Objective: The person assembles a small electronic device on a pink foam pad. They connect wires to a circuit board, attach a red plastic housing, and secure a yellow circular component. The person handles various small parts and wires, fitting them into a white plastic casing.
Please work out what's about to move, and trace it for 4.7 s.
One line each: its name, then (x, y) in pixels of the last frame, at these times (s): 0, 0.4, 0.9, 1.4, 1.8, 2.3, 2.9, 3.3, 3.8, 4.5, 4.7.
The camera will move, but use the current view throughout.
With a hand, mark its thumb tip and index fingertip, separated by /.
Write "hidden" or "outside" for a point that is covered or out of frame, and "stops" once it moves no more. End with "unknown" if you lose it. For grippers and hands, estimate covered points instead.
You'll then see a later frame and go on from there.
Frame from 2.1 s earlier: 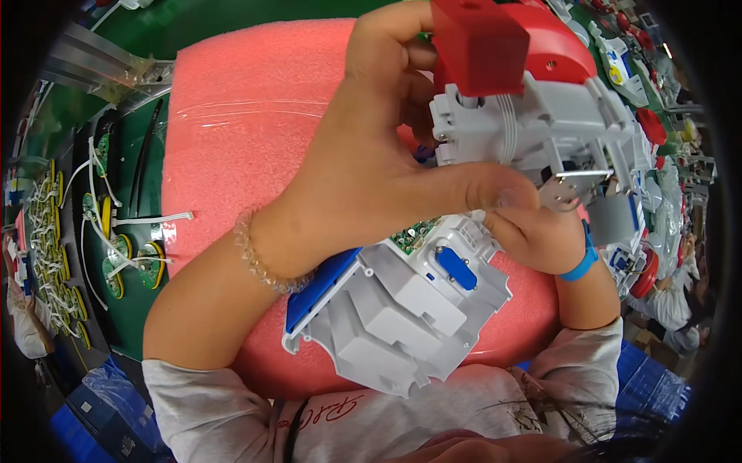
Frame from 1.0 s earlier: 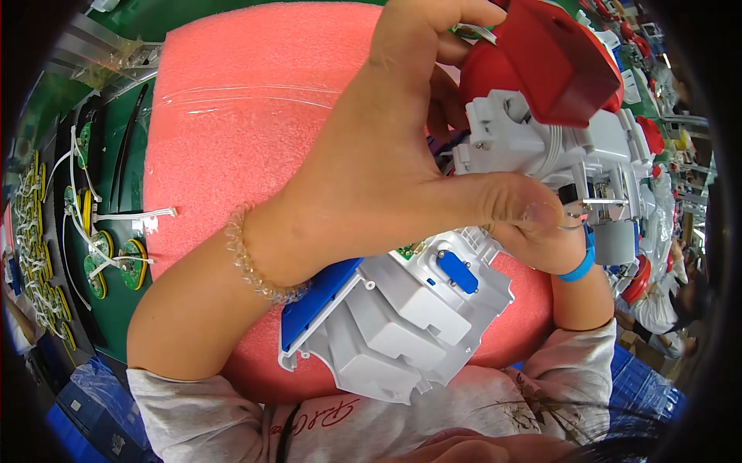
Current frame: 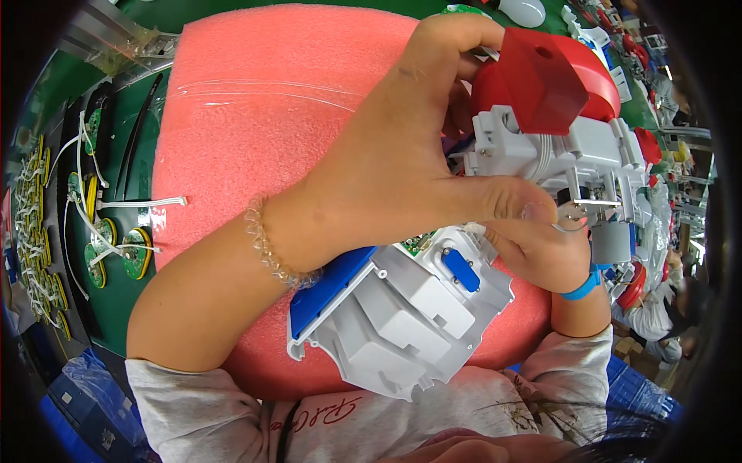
red and white motor assembly: hidden hidden hidden (561, 151) (560, 150) (555, 147) (520, 106) (462, 75) (457, 63) (469, 78) (471, 70)
right hand: (484, 234)/(481, 223) (484, 229)/(478, 218) (489, 237)/(486, 225) (507, 250)/(489, 232) (512, 247)/(486, 227) (498, 249)/(474, 227) (511, 219)/(495, 195) (478, 195)/(471, 170) (512, 185)/(493, 180) (533, 253)/(528, 245) (510, 249)/(503, 241)

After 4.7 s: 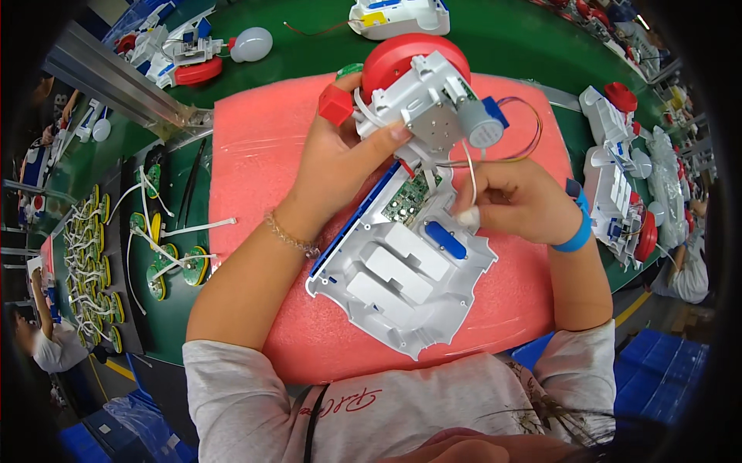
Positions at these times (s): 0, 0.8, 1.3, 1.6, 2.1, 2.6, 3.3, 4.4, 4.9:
red and white motor assembly: (417, 95) (410, 103) (420, 104) (419, 112) (424, 125) (392, 120) (369, 125) stops
red and white motor assembly: (195, 60) (195, 60) (195, 60) (195, 60) (195, 60) (195, 60) (195, 60) (19, 173) hidden
white and blue plastic casing: (156, 64) (156, 64) (156, 64) (156, 64) (156, 64) (156, 64) (156, 64) (81, 142) (36, 149)
white bulb with green board: (252, 45) (252, 45) (252, 45) (252, 45) (252, 45) (252, 45) (252, 45) (94, 153) (74, 312)
left hand: (408, 131)/(380, 76) (396, 141)/(366, 63) (401, 151)/(375, 67) (405, 151)/(381, 69) (411, 161)/(389, 73) (385, 149)/(347, 94) (130, 135)/(127, 125) (28, 161)/(36, 152) unknown
right hand: (472, 215)/(464, 209) (449, 201)/(440, 195) (448, 197)/(437, 185) (460, 212)/(435, 202) (454, 213)/(433, 205) (467, 207)/(436, 196) (533, 187)/(520, 165) (527, 167)/(520, 161) (529, 170)/(519, 157)

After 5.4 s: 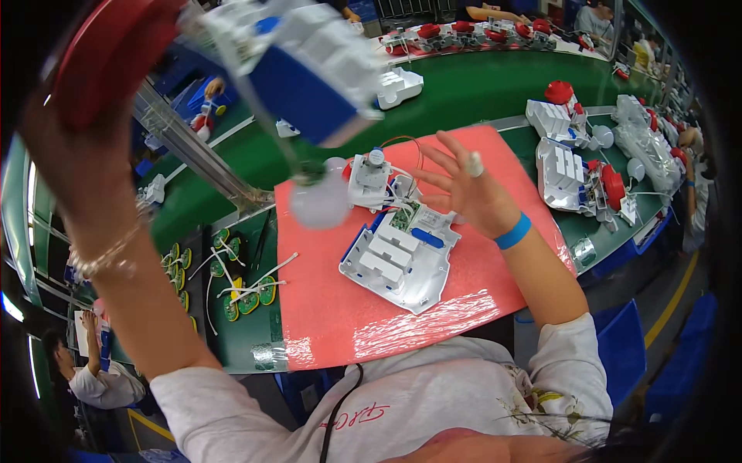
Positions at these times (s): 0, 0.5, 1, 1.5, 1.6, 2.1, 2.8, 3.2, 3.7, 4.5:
red and white motor assembly: (145, 41) (456, 70) (429, 135) (432, 160) stops
white and blue plastic casing: (307, 67) (530, 147) (507, 164) (500, 154) stops
yellow-backed green circuit board with cable: (267, 291) hidden hidden hidden hidden (268, 291) (219, 252) (306, 266) (380, 226) (356, 232)
white bulb with green board: (320, 197) (485, 232) (479, 231) (492, 219) stops
right hand: (477, 147)/(435, 139) (577, 168)/(568, 147) (540, 154)/(541, 144) (535, 176)/(528, 156) (532, 184)/(524, 166) (488, 249)/(478, 237) (461, 227)/(450, 219) (404, 187)/(381, 166) (449, 163)/(440, 154) (412, 226)/(403, 222)

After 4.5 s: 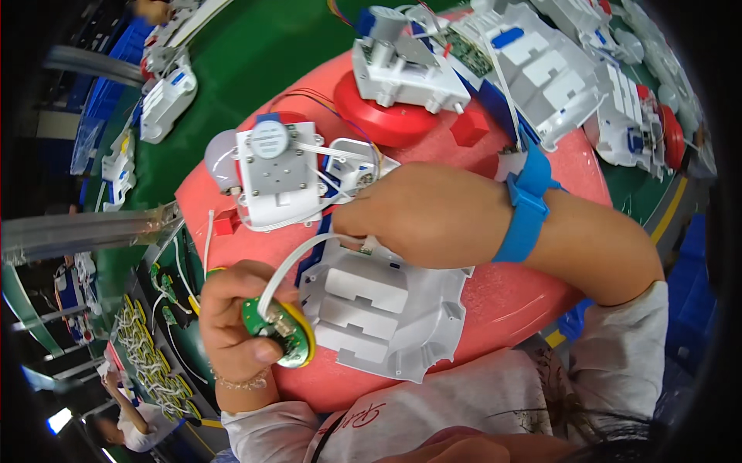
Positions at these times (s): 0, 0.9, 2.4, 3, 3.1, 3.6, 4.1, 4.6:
red and white motor assembly: (276, 171) (276, 171) (276, 171) (252, 187) (234, 192) (146, 66) (201, 23) (67, 194)
white and blue plastic casing: (383, 301) (383, 301) (387, 291) (350, 304) (329, 312) (207, 78) (274, 16) (244, 10)
red and white motor assembly: (398, 83) (398, 83) (398, 83) (398, 83) (398, 83) (398, 83) (405, 94) (381, 122)
white and blue plastic casing: (533, 72) (533, 72) (533, 72) (536, 50) (534, 45) (530, 46) (523, 67) (509, 104)
yellow-backed green circuit board with cable: (279, 332) (295, 321) (285, 323) (258, 335) (246, 345) (152, 155) (231, 56) (204, 76)
white bulb with green board: (224, 159) (224, 159) (224, 159) (209, 176) (210, 169) (192, 115) (183, 82) (84, 238)
white bulb with green board: (521, 192) (521, 192) (521, 192) (521, 192) (521, 192) (521, 192) (523, 197) (480, 228)
left hand: (276, 358)/(254, 272) (285, 351)/(262, 267) (324, 338)/(287, 270) (296, 328)/(264, 299) (279, 333)/(244, 306) (185, 135)/(162, 119) (257, 38)/(197, 54) (401, 167)/(335, 89)
right hand: (380, 234)/(361, 233) (391, 233)/(378, 229) (507, 76)/(500, 39) (516, 103)/(505, 49) (514, 104)/(506, 53) (522, 104)/(513, 53) (544, 90)/(540, 38) (522, 153)/(503, 79)

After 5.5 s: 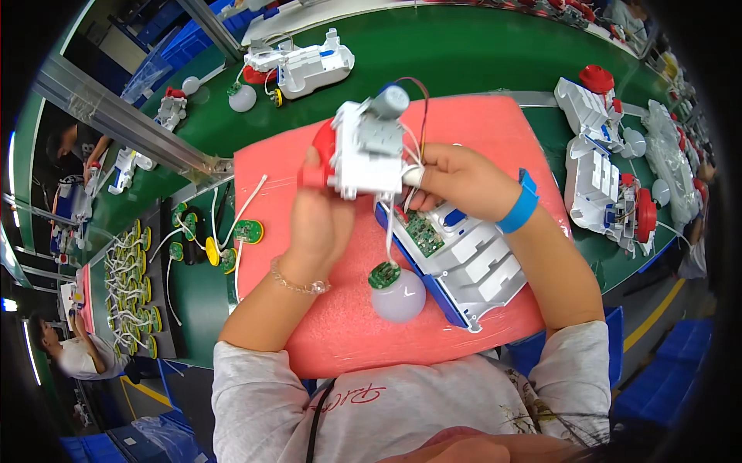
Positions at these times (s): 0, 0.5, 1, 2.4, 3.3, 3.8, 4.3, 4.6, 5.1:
red and white motor assembly: (362, 148) (356, 156) (350, 147) (389, 119) (369, 141) (361, 145) (350, 148) (341, 154) (353, 143)
left hand: (302, 147)/(345, 131) (353, 190)/(336, 142) (353, 177)/(329, 138) (402, 151)/(352, 114) (390, 187)/(336, 136) (395, 185)/(337, 136) (394, 171)/(322, 139) (394, 178)/(319, 144) (403, 173)/(331, 136)
right hand: (410, 176)/(407, 182) (432, 190)/(431, 192) (449, 181)/(432, 174) (435, 187)/(435, 181) (433, 197)/(431, 189) (437, 203)/(442, 193) (441, 199)/(445, 191) (449, 198)/(453, 190) (437, 190)/(450, 190)

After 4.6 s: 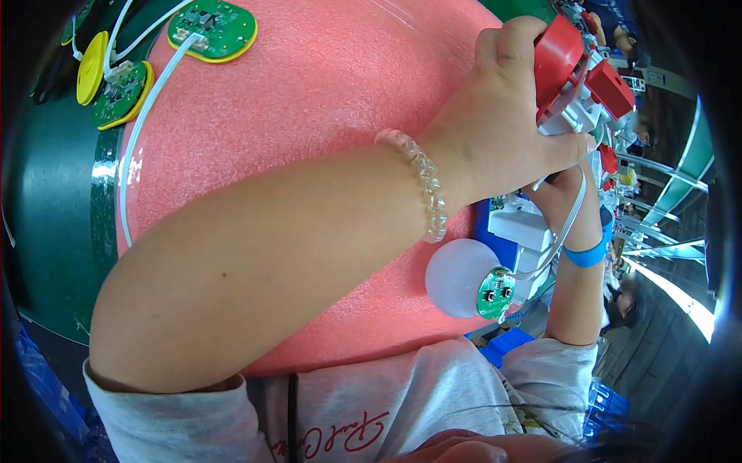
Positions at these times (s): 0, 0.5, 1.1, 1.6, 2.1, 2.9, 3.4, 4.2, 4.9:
red and white motor assembly: (574, 83) (573, 80) (576, 83) (579, 92) (567, 89) (577, 95) (598, 125) (607, 145) (591, 132)
left hand: (580, 160)/(530, 21) (568, 150)/(537, 28) (576, 163)/(543, 27) (592, 160)/(556, 35) (574, 149)/(547, 38) (569, 157)/(557, 39) (572, 186)/(607, 69) (556, 182)/(631, 107) (542, 179)/(589, 82)
right hand: (523, 173)/(526, 166) (527, 162)/(527, 166) (523, 169)/(522, 178) (517, 170)/(516, 168) (544, 185)/(528, 163) (528, 173)/(520, 162) (527, 180)/(520, 166) stops

